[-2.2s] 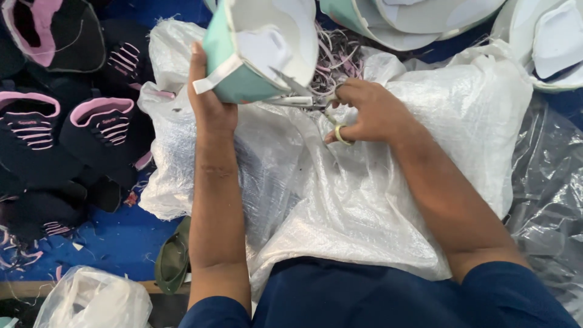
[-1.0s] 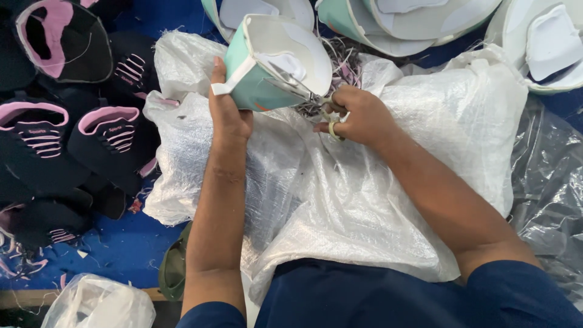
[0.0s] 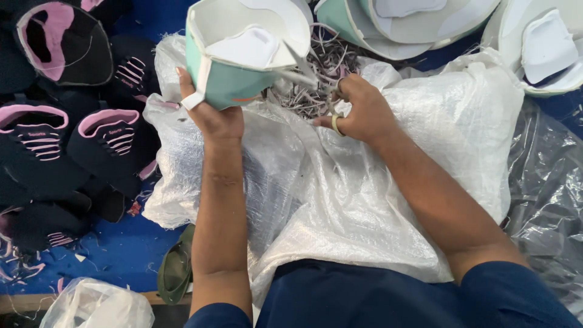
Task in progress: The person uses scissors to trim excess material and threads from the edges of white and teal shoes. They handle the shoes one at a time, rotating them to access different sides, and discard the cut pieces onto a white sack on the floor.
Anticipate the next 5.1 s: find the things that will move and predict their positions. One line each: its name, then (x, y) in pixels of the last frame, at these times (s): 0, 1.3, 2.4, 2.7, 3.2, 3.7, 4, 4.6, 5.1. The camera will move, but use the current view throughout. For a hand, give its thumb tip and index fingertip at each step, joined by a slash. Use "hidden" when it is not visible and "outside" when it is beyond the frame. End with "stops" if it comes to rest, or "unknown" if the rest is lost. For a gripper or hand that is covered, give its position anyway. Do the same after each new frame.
scissors with brass handles: (319, 88) (314, 109) (312, 103) (328, 85) (321, 82) (320, 84) (329, 74) (327, 84) (323, 86)
white and teal shoe upper: (246, 50) (272, 67) (272, 64) (256, 53) (244, 55) (252, 60) (227, 45) (220, 49) (236, 51)
left hand: (177, 72)/(200, 48) (197, 64)/(228, 50) (203, 66)/(230, 52) (191, 71)/(216, 51) (177, 77)/(200, 53) (183, 71)/(209, 53) (195, 76)/(211, 50) (175, 77)/(195, 46) (163, 68)/(190, 38)
right hand: (315, 127)/(339, 101) (320, 143)/(339, 119) (315, 132)/(338, 117) (319, 116)/(343, 114) (315, 113)/(343, 91) (319, 108)/(342, 102) (322, 105)/(350, 104) (316, 109)/(344, 96) (324, 105)/(345, 87)

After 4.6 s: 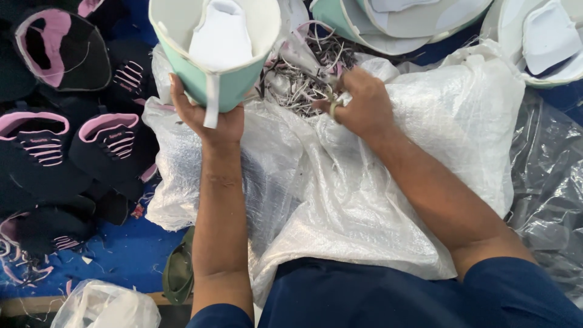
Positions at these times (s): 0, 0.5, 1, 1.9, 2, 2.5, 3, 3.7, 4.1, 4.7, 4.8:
scissors with brass handles: (323, 82) (320, 84) (315, 100) (312, 115) (325, 91) (319, 86) (319, 91) (318, 91) (326, 89) (327, 78) (328, 73)
white and teal shoe upper: (215, 50) (232, 52) (250, 57) (258, 54) (238, 49) (232, 53) (267, 58) (255, 53) (274, 52) (276, 44) (264, 42)
left hand: (171, 79)/(190, 48) (159, 71)/(186, 40) (171, 63)/(205, 41) (195, 62)/(224, 44) (189, 64)/(214, 42) (226, 68)/(233, 53) (258, 74)/(272, 66) (264, 76)/(267, 68) (284, 82)/(285, 74) (294, 86)/(291, 76) (299, 87)/(290, 76)
right hand: (313, 108)/(341, 94) (322, 104)/(342, 85) (319, 122)/(336, 102) (316, 131)/(337, 124) (318, 119)/(340, 113) (313, 123)/(333, 107) (314, 125)/(335, 113) (312, 125)/(332, 110) (314, 117)/(331, 110) (315, 109)/(331, 105) (317, 104)/(333, 102)

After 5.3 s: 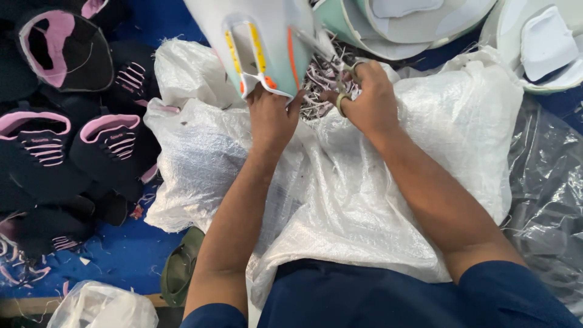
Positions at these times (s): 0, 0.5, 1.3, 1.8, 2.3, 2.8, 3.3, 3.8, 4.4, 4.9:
scissors with brass handles: (337, 68) (346, 59) (364, 109) (383, 95) (387, 28) (356, 60) (378, 50) (367, 50) (316, 87) (441, 34)
white and teal shoe upper: (260, 38) (275, 40) (309, 66) (327, 53) (339, 61) (326, 76) (335, 83) (299, 66) (249, 55) (285, 121)
left hand: (302, 93)/(291, 82) (306, 100)/(300, 86) (218, 87)/(260, 69) (257, 78)/(284, 69) (277, 91)/(275, 69) (326, 114)/(317, 72) (321, 111)/(320, 81) (275, 75)/(274, 62) (243, 70)/(223, 55) (243, 52)/(260, 42)
right hand: (321, 98)/(350, 81) (329, 91)/(353, 89) (351, 93)/(342, 67) (360, 80)/(351, 69) (361, 73)/(346, 68) (355, 77)/(329, 80) (356, 89)/(339, 75) (344, 84)/(341, 74) (326, 116)/(334, 106) (424, 38)/(410, 49)

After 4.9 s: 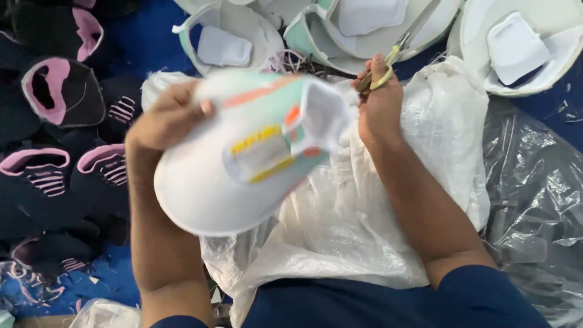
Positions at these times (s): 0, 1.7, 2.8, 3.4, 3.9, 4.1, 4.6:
scissors with brass handles: (395, 53) (362, 36) (321, 83) (372, 55) (343, 56) (348, 73) (331, 86)
white and teal shoe upper: hidden hidden (291, 88) (267, 86) (282, 119) (239, 99) (282, 102)
right hand: (379, 58)/(369, 69) (347, 61)/(340, 77) (314, 118)/(316, 111) (337, 89)/(343, 86) (336, 89)/(344, 87) (330, 99)/(339, 99) (313, 125)/(319, 120)

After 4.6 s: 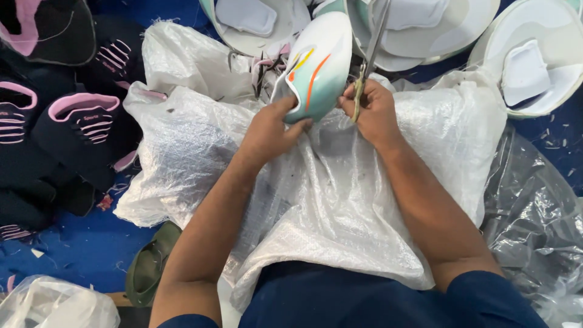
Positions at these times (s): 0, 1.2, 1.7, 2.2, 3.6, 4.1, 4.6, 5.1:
scissors with brass handles: (367, 64) (318, 97) (327, 88) (324, 104) hidden (405, 53) (450, 52) (439, 45)
white and teal shoe upper: (317, 68) (246, 47) (283, 57) (282, 57) (324, 70) (315, 170) hidden hidden
white and teal shoe upper: (378, 55) (378, 55) (378, 55) (378, 55) (378, 55) (378, 55) (378, 55) (438, 10)
left hand: (307, 125)/(300, 105) (254, 78)/(243, 60) (284, 88)/(276, 70) (274, 83)/(267, 69) (220, 74)/(256, 67) (255, 80)/(261, 86) (375, 25)/(369, 17) (366, 45)/(370, 43)
right hand: (340, 100)/(346, 96) (316, 137)/(339, 115) (322, 116)/(342, 115) (315, 135)/(339, 117) (353, 91)/(349, 89) (382, 68)/(376, 88) (426, 58)/(412, 72) (414, 56)/(402, 72)

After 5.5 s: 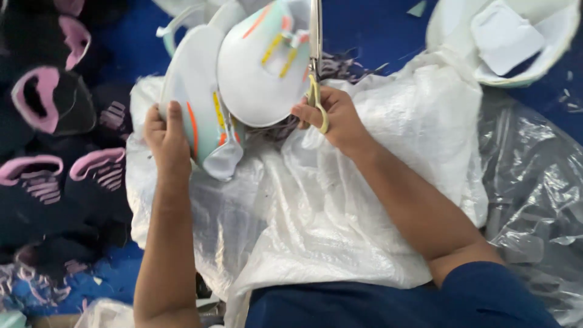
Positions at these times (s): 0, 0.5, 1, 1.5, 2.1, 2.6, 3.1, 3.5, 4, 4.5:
scissors with brass handles: (314, 68) (300, 84) (309, 80) (340, 80) (383, 58) (332, 66) (330, 65) (326, 67) (323, 67) (306, 71)
white and teal shoe upper: (199, 100) (181, 124) (184, 138) (180, 166) (207, 116) (221, 97) (240, 72) stops
white and teal shoe upper: (269, 64) (242, 66) (255, 83) (273, 115) (267, 69) (254, 72) (255, 159) (271, 134) (275, 131) (271, 137)
white woven sack: (314, 191) (314, 191) (314, 191) (314, 191) (314, 191) (314, 191) (314, 191) (314, 191) (308, 218) (296, 223)
left hand: (181, 102)/(182, 112) (204, 114)/(215, 111) (202, 137)/(220, 116) (186, 166)/(213, 127) (226, 114)/(191, 94) (271, 137)/(249, 91) (194, 163)/(201, 151) (216, 156)/(203, 137) (286, 313)/(289, 307) (258, 171)/(257, 156)
right hand: (298, 108)/(303, 108) (288, 120)/(293, 123) (293, 111)/(298, 118) (330, 79)/(310, 89) (369, 63)/(353, 70) (314, 88)/(311, 95) (313, 88)/(309, 94) (302, 100)/(307, 95) (304, 98)/(308, 94) (295, 111)/(298, 106)

